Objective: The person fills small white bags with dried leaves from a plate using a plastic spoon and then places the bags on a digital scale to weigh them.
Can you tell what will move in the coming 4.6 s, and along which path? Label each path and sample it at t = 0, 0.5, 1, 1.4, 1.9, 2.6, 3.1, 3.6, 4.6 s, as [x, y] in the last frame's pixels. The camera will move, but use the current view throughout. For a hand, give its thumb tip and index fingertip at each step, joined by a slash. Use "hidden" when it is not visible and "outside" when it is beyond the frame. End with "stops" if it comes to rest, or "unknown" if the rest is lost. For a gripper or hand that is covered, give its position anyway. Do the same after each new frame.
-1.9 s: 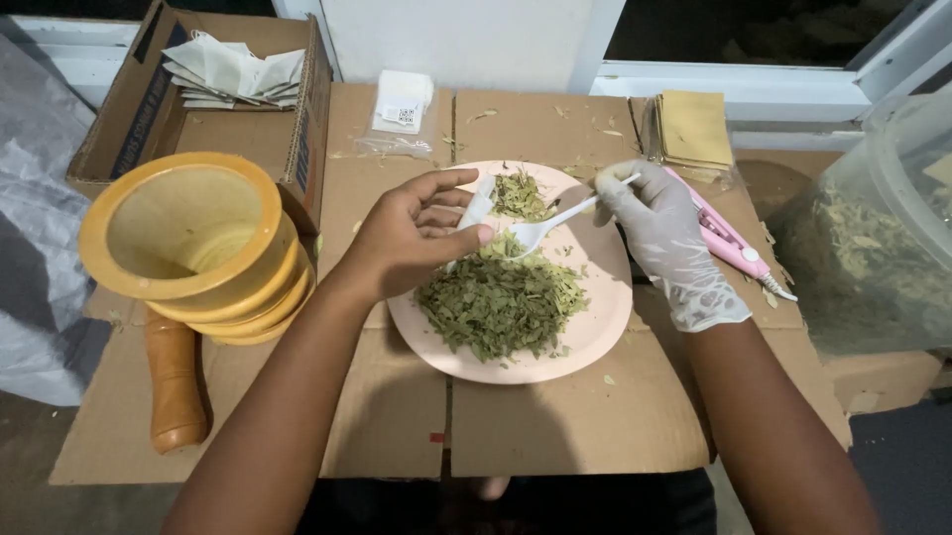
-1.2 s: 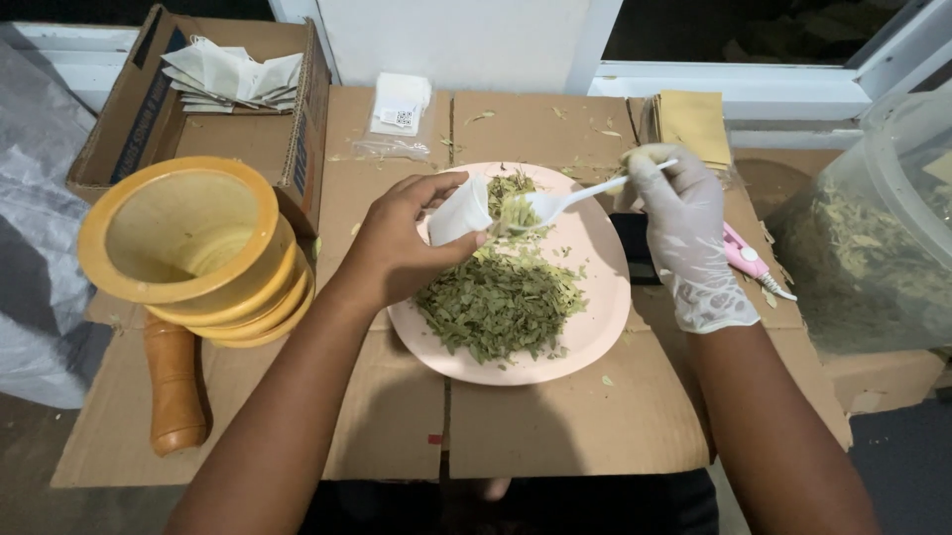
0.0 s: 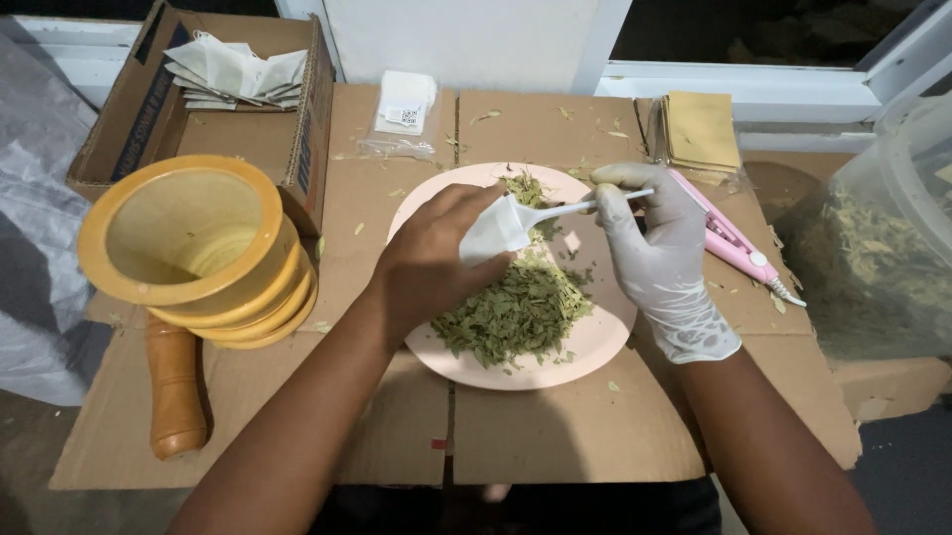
small white tea bag: [495, 230] [496, 224] [496, 223] [500, 224] [501, 225] [470, 200] [488, 234] [497, 239] [482, 224]
white plastic spoon: [571, 208] [560, 214] [549, 219] [545, 222] [571, 213] [572, 238] [608, 218] [558, 230] [569, 226]
left hand: [505, 257]/[499, 188] [501, 248]/[500, 182] [506, 245]/[500, 182] [512, 247]/[502, 186] [513, 246]/[500, 187] [492, 220]/[468, 173] [504, 250]/[486, 218] [515, 253]/[498, 222] [496, 241]/[490, 206]
right hand: [599, 183]/[601, 169] [582, 205]/[585, 177] [561, 217]/[564, 184] [557, 221]/[558, 189] [589, 197]/[592, 168] [604, 192]/[606, 171] [636, 168]/[638, 154] [569, 196]/[570, 191] [597, 186]/[597, 178]

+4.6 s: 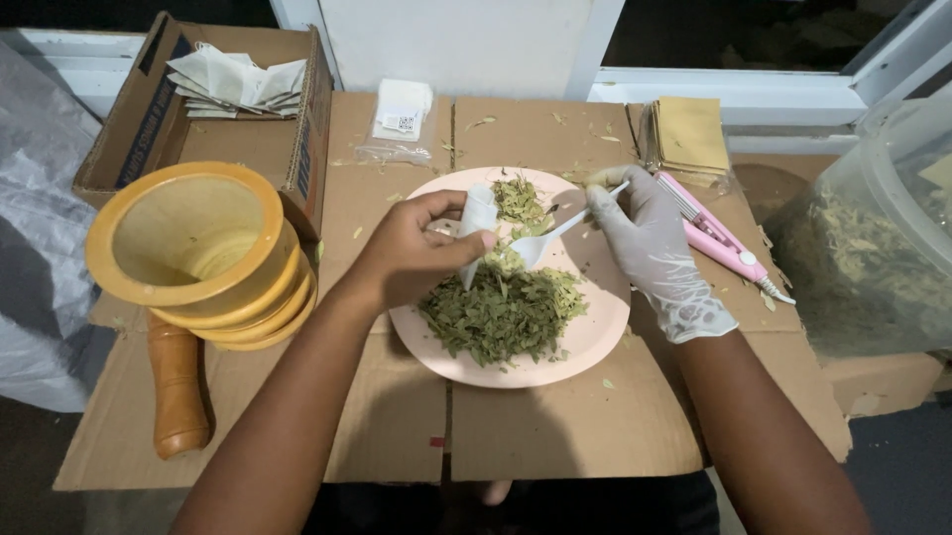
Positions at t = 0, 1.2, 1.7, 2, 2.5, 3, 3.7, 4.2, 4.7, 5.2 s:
small white tea bag: [478, 226] [470, 226] [469, 223] [471, 225] [460, 215] [459, 212] [468, 223] [461, 220] [467, 230] [485, 238]
white plastic spoon: [562, 227] [563, 219] [566, 213] [562, 211] [558, 203] [550, 218] [544, 235] [580, 199] [574, 196] [564, 206]
left hand: [491, 242]/[485, 209] [487, 239]/[485, 212] [483, 241]/[478, 214] [488, 246]/[480, 219] [477, 228]/[470, 199] [478, 226]/[473, 199] [475, 245]/[469, 211] [480, 242]/[465, 195] [484, 248]/[470, 196] [501, 270]/[487, 198]
right hand: [589, 188]/[589, 181] [594, 181]/[591, 169] [598, 179]/[595, 168] [590, 179]/[589, 165] [589, 181]/[587, 169] [576, 194]/[576, 171] [568, 200]/[564, 184] [630, 164]/[622, 157] [623, 161]/[620, 153] [594, 182]/[595, 162]

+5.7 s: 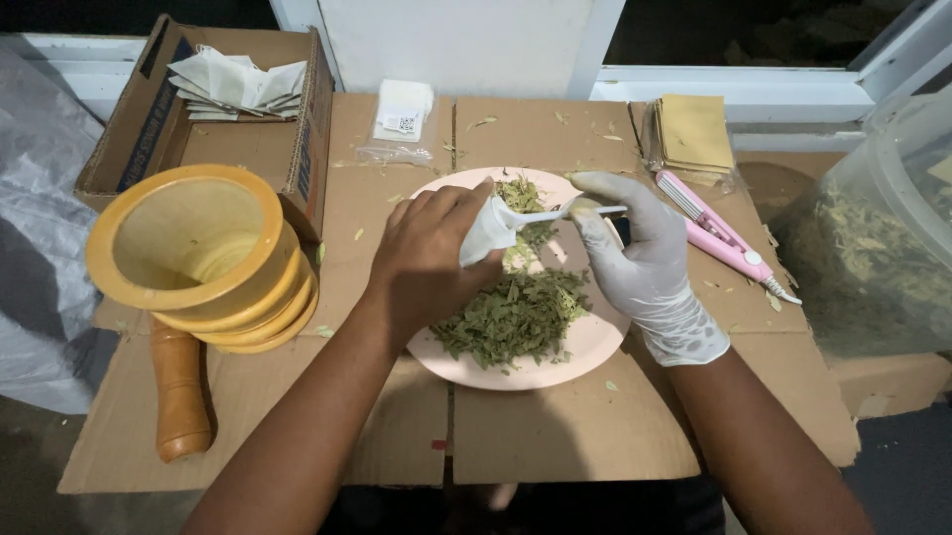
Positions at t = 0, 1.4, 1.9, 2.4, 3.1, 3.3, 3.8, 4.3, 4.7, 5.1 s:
small white tea bag: [489, 230] [486, 223] [474, 213] [456, 201] [482, 236] [482, 236] [490, 236] [449, 200] [455, 209] [458, 218]
white plastic spoon: [553, 215] [563, 211] [581, 189] [557, 228] [595, 222] [573, 223] [560, 222] [546, 200] [554, 202] [555, 205]
left hand: [503, 253]/[488, 183] [496, 244]/[487, 183] [480, 235]/[471, 174] [475, 221]/[447, 166] [495, 250]/[474, 214] [490, 246]/[474, 215] [497, 250]/[487, 220] [469, 205]/[459, 177] [472, 227]/[448, 186] [474, 231]/[449, 191]
right hand: [575, 207]/[579, 174] [585, 207]/[595, 164] [628, 173]/[654, 132] [583, 187]/[610, 149] [610, 181]/[632, 144] [591, 184]/[610, 158] [572, 188]/[576, 189] [573, 191]/[578, 176] [582, 188]/[588, 172] [585, 185]/[592, 176]

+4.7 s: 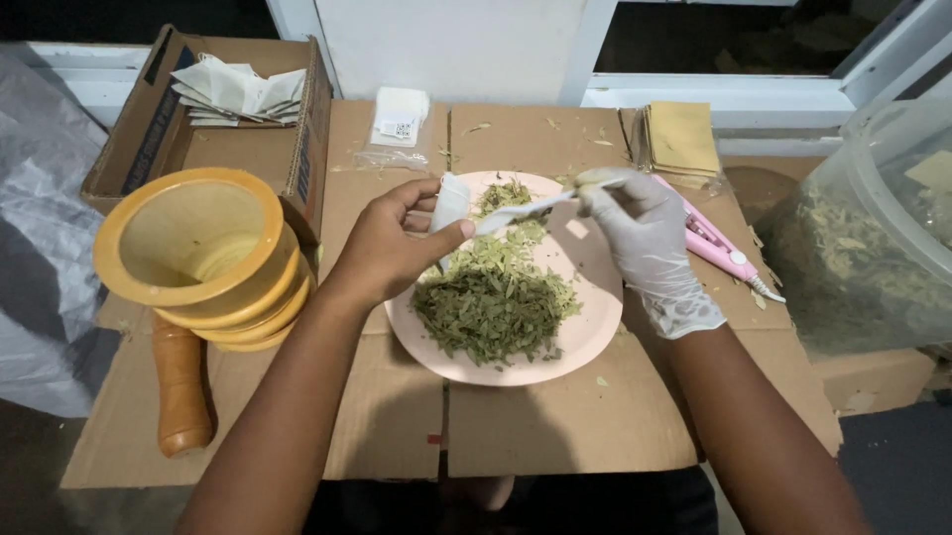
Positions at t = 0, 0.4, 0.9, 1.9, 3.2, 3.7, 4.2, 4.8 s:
small white tea bag: [449, 211] [452, 220] [470, 233] [456, 211] [462, 234] [453, 216] [452, 216] [461, 230]
white plastic spoon: [544, 204] [546, 207] [543, 221] [547, 215] [556, 226] [548, 221] [550, 217] [571, 188]
left hand: [466, 228]/[443, 189] [467, 232]/[443, 194] [477, 245]/[463, 215] [471, 213]/[467, 184] [475, 236]/[463, 218] [467, 215]/[459, 201] [470, 219]/[462, 200] [477, 249]/[465, 192]
right hand: [571, 190]/[576, 175] [574, 187]/[581, 179] [554, 194]/[559, 190] [573, 183]/[576, 189] [573, 190]/[577, 184] [571, 185]/[572, 191] [580, 182]/[582, 188] [619, 162]/[622, 164]

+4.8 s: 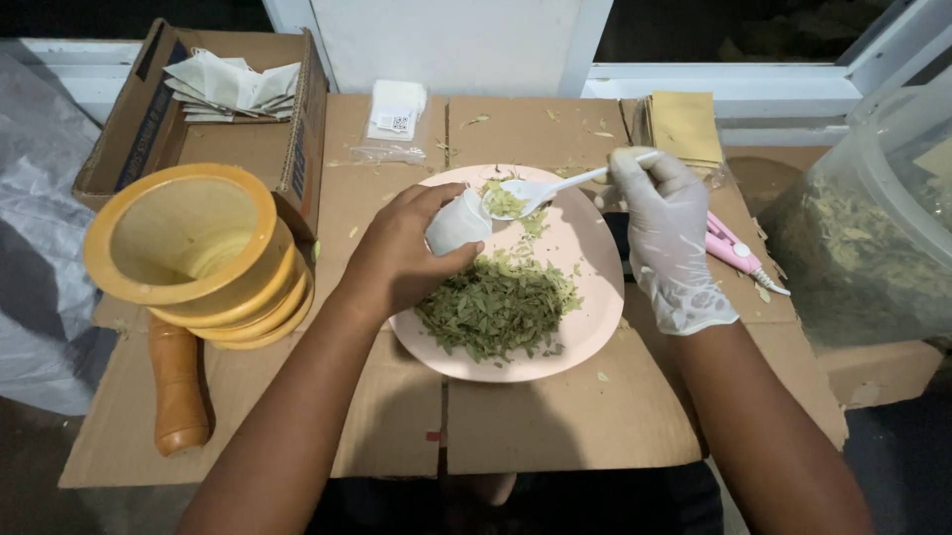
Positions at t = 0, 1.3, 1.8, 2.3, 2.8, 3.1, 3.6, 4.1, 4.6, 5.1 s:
small white tea bag: [458, 224] [443, 201] [437, 200] [442, 204] [441, 205] [435, 200] [419, 188] [416, 186] [416, 187] [450, 217]
white plastic spoon: [570, 181] [571, 188] [527, 238] [549, 256] [567, 268] [552, 258] [503, 193] [494, 195] [491, 204] [611, 200]
left hand: [475, 244]/[461, 186] [464, 222]/[438, 165] [458, 217]/[428, 166] [462, 218]/[431, 169] [462, 221]/[433, 168] [457, 216]/[424, 167] [444, 200]/[405, 152] [440, 199]/[400, 149] [442, 200]/[402, 148] [459, 230]/[438, 190]
right hand: [619, 153]/[622, 156] [621, 153]/[626, 150] [555, 204]/[559, 191] [567, 212]/[569, 204] [570, 223]/[568, 221] [562, 212]/[562, 204] [535, 177]/[534, 166] [504, 185]/[505, 171] [518, 183]/[520, 168] [635, 155]/[634, 144]

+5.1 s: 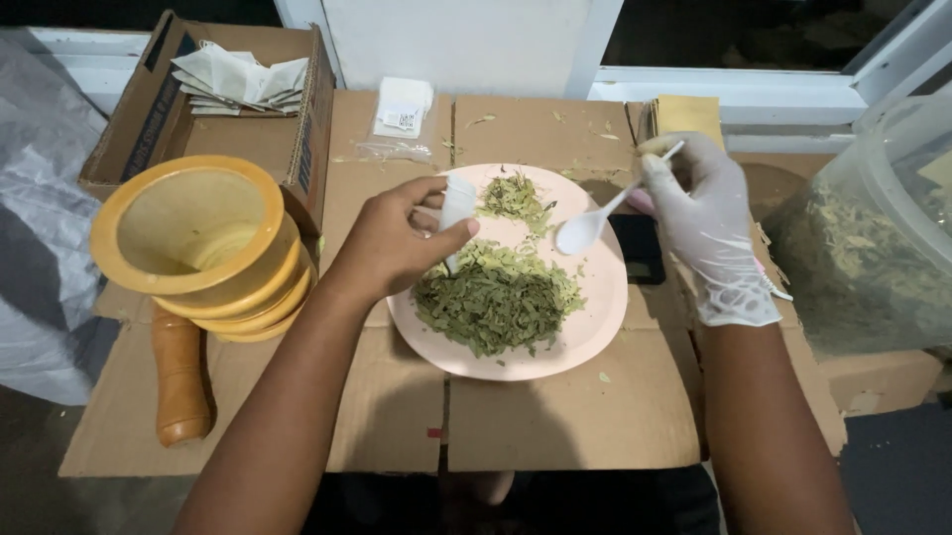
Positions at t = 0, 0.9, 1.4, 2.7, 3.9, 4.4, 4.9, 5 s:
small white tea bag: [455, 214] [475, 226] [457, 206] [470, 220] [483, 219] [477, 215] [453, 193] [451, 188]
white plastic spoon: [616, 201] [539, 217] [545, 212] [562, 192] [543, 212] [548, 205] [585, 172] [562, 192]
left hand: [465, 227]/[444, 187] [477, 235]/[469, 206] [467, 206]/[462, 179] [485, 239]/[476, 178] [489, 247]/[488, 184] [483, 240]/[484, 177] [468, 217]/[447, 157] [467, 211]/[440, 156]
right hand: [641, 156]/[640, 146] [550, 196]/[551, 191] [573, 182]/[572, 183] [600, 167]/[607, 155] [560, 205]/[567, 183] [572, 199]/[575, 173] [642, 151]/[634, 148] [616, 165]/[607, 160]

